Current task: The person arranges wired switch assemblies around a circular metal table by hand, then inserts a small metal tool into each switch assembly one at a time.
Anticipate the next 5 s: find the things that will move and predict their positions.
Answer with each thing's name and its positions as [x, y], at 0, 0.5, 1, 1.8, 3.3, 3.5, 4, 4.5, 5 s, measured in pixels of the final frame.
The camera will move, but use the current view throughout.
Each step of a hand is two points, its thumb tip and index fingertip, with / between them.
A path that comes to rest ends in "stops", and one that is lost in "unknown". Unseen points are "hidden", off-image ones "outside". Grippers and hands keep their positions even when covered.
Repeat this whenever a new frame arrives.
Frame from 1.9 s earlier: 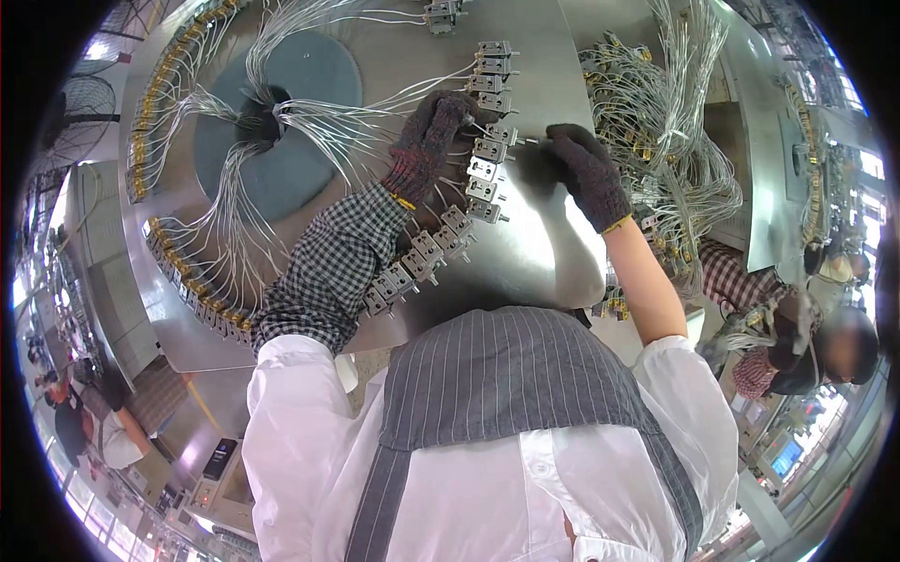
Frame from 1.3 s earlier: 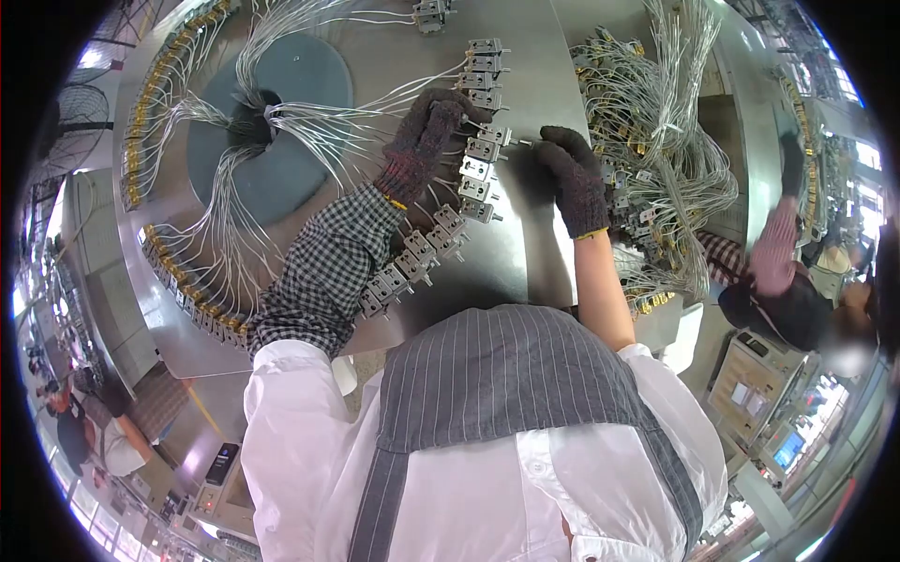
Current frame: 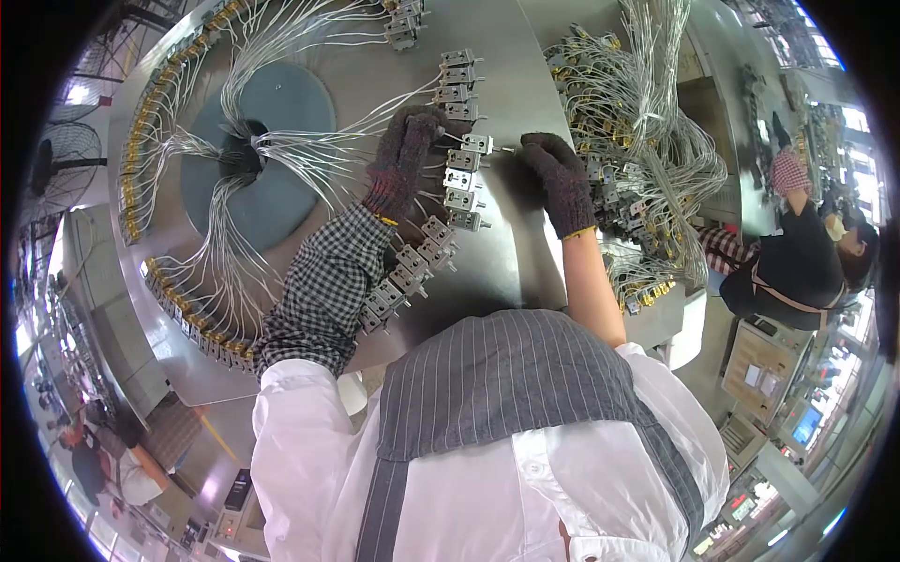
wired metal switch assembly: [477, 143] [479, 135] [488, 121] stops
wired metal switch assembly: [463, 160] [463, 160] [483, 155] [486, 155] stops
left hand: [422, 120]/[438, 117] [430, 123]/[442, 124] [442, 128]/[454, 132] [440, 128]/[459, 133] [442, 124]/[457, 127] [441, 123]/[457, 124] [451, 131]/[464, 132] [454, 131]/[466, 132] [448, 124]/[459, 125]
right hand: [527, 152]/[526, 143] [538, 164]/[541, 150] [531, 169]/[528, 163] [533, 165]/[531, 157] [539, 162]/[532, 158] stops

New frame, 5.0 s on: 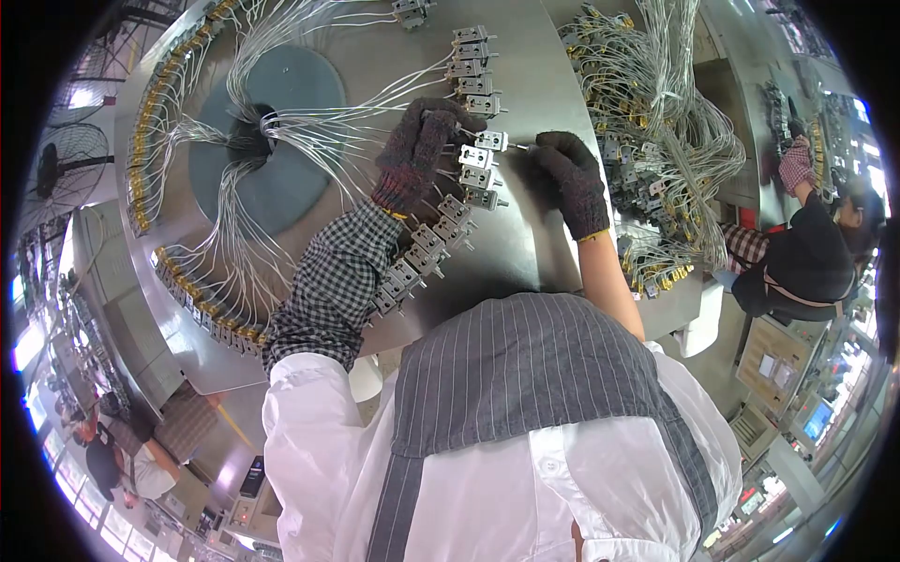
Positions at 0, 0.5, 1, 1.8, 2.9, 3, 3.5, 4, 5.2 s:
small metal tool: [523, 146] [525, 147] [533, 164] [529, 162] [532, 160] [532, 160] [532, 159] [536, 161] [562, 169]
wired metal switch assembly: [491, 140] [490, 139] [488, 134] [500, 120] stops
wired metal switch assembly: [475, 157] [475, 157] [475, 157] [492, 154] [496, 153] [498, 154] [500, 151] [505, 151] [528, 130]
left hand: [443, 114]/[456, 114] [442, 114]/[457, 112] [454, 129]/[466, 125] [462, 126]/[478, 127] [468, 126]/[480, 123] [466, 127]/[477, 126] [467, 121]/[478, 117] [475, 125]/[485, 122] [490, 131]/[498, 132]
right hand: [544, 151]/[535, 148] [541, 155]/[539, 147] [549, 170]/[542, 164] [543, 165]/[539, 159] [548, 161]/[544, 155] [548, 162]/[543, 159] [553, 164]/[545, 160] [552, 165]/[545, 160] [581, 176]/[575, 169]

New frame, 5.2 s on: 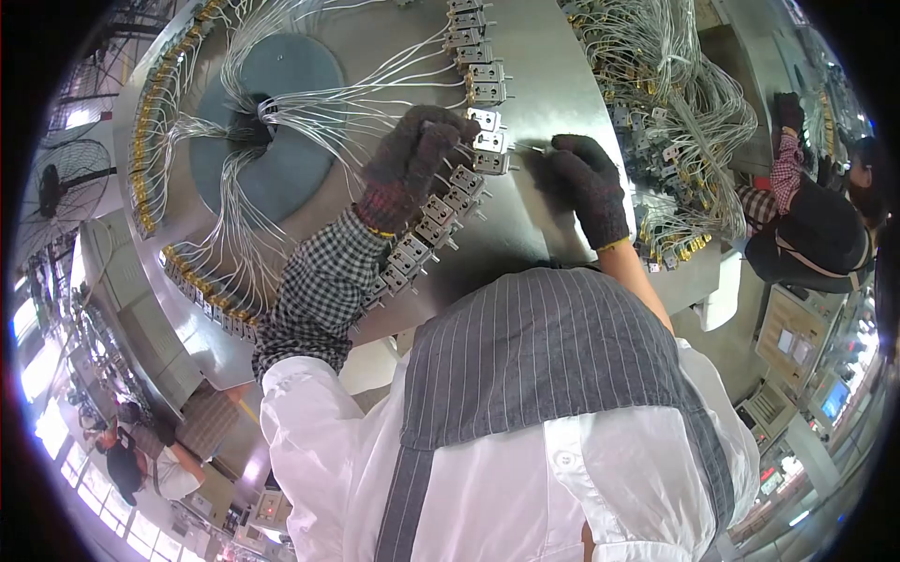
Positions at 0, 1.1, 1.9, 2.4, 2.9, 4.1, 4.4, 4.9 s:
small metal tool: [539, 149] [532, 153] [538, 152] [544, 151] [547, 148] [555, 148] stops
wired metal switch assembly: [482, 119] [530, 90] stops
wired metal switch assembly: [488, 140] [505, 146] [512, 143] [516, 141] [519, 140] [525, 138] stops
left hand: [442, 124]/[455, 122] [451, 120]/[468, 120] [455, 113]/[475, 115] [455, 112]/[475, 114] [459, 109]/[477, 110] [484, 118]/[495, 120] [477, 103]/[490, 100] [481, 109]/[495, 108]
right hand: [559, 156]/[554, 147] [552, 154]/[548, 145] [562, 156]/[555, 147] [567, 153]/[559, 148] [570, 154]/[562, 144] [579, 149]/[568, 149] [580, 149]/[568, 146] [580, 151]/[573, 142]

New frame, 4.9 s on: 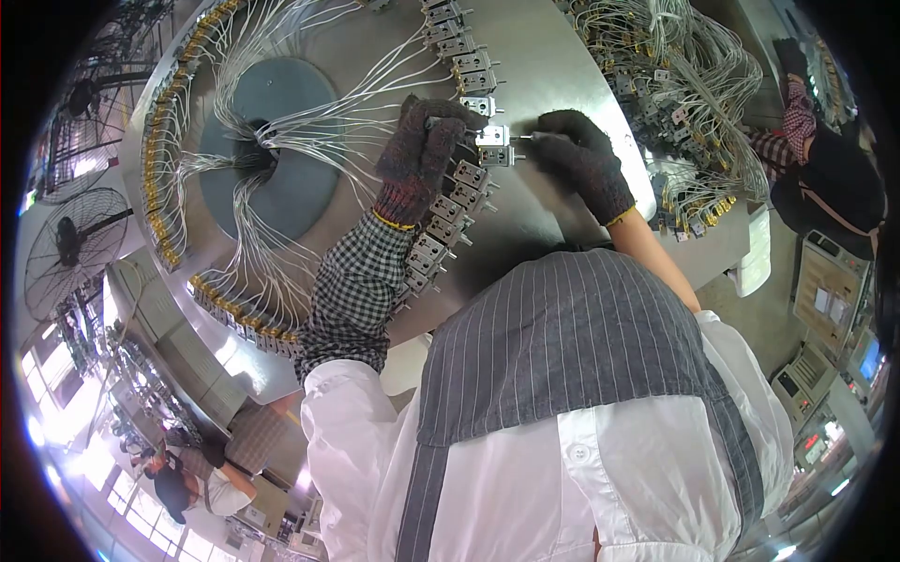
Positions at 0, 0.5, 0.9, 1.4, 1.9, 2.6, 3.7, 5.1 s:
small metal tool: [527, 136] [527, 135] [530, 136] [531, 134] [531, 131] [554, 144] stops
wired metal switch assembly: [492, 135] [493, 134] [497, 133] [495, 133] [493, 130] [489, 104] stops
wired metal switch assembly: [496, 155] [496, 155] [496, 155] [496, 155] [496, 155] [507, 143] [511, 148] [515, 147]
left hand: [449, 122]/[461, 118] [461, 124]/[469, 118] [454, 117]/[462, 112] [446, 112]/[458, 109] [442, 111]/[457, 107] [454, 121]/[471, 123] [477, 134]/[487, 125] [470, 127]/[483, 121]
right hand: [545, 139]/[539, 131] [549, 133]/[540, 133] [549, 134]/[541, 127] [550, 133]/[544, 127] [548, 137]/[546, 125] [578, 153]/[569, 134] [571, 147]/[560, 143] [574, 143]/[564, 142]

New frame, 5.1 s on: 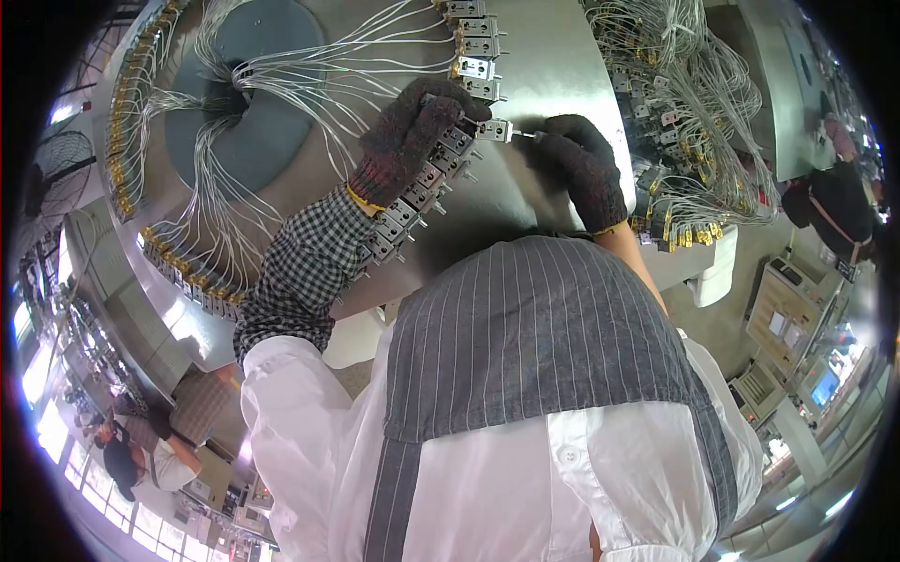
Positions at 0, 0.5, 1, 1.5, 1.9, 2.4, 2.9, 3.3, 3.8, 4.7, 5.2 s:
small metal tool: [530, 135] [530, 131] [530, 130] [529, 129] [530, 128] [538, 127] [532, 120] [517, 110] outside outside outside
wired metal switch assembly: [495, 131] [495, 125] [495, 124] [492, 123] [494, 122] [490, 117] [480, 110] [480, 111] outside outside outside
bundle of wired switch assemblies: [416, 198] [416, 198] [416, 198] [416, 198] [416, 198] [416, 198] [416, 198] [416, 198] [379, 170] [353, 68] [400, 33]
left hand: [449, 103]/[464, 99] [459, 107]/[472, 102] [460, 107]/[473, 102] [453, 103]/[466, 93] [446, 93]/[459, 91] [439, 87]/[453, 85] [428, 85]/[439, 81] [173, 170]/[190, 161] [223, 149]/[235, 142] [170, 141]/[190, 124] outside
right hand: [554, 138]/[544, 135] [550, 137]/[543, 132] [552, 132]/[544, 125] [549, 132]/[539, 131] [551, 132]/[544, 128] [544, 135]/[542, 122] [536, 125]/[533, 113] [499, 127]/[507, 92] outside outside outside

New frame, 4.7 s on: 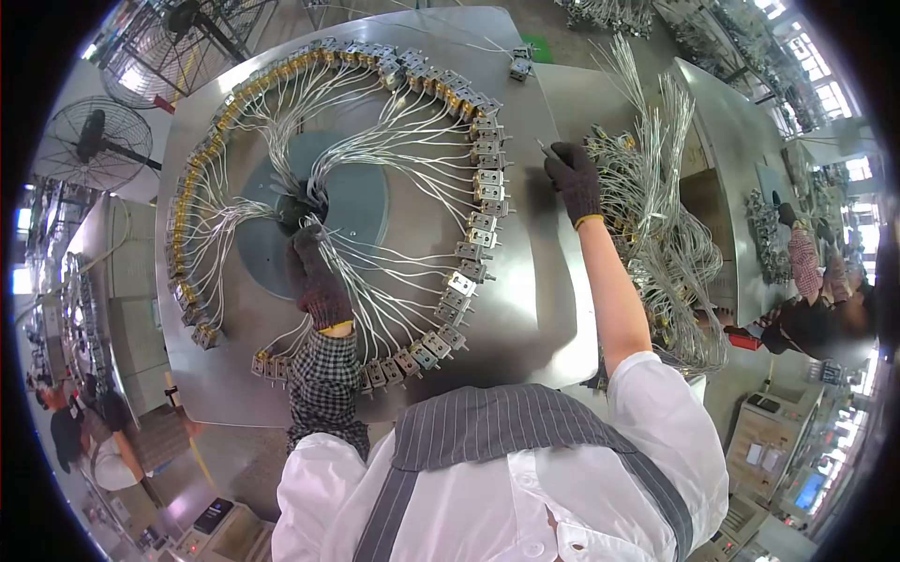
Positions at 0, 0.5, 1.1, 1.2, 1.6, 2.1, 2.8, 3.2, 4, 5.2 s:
small metal tool: [546, 149] [513, 119] [529, 155] [531, 165] stops
bundle of wired switch assemblies: [468, 267] [485, 238] stops
left hand: [300, 237]/[315, 231] [434, 106]/[447, 109] [477, 142]/[486, 144] [476, 142]/[485, 146] [473, 141]/[483, 144] [469, 139]/[479, 142] stops
right hand: [549, 158]/[553, 149] [497, 128]/[513, 135] [532, 168]/[531, 154] [542, 176]/[541, 159] [545, 173]/[544, 162] [542, 172]/[542, 164] stops

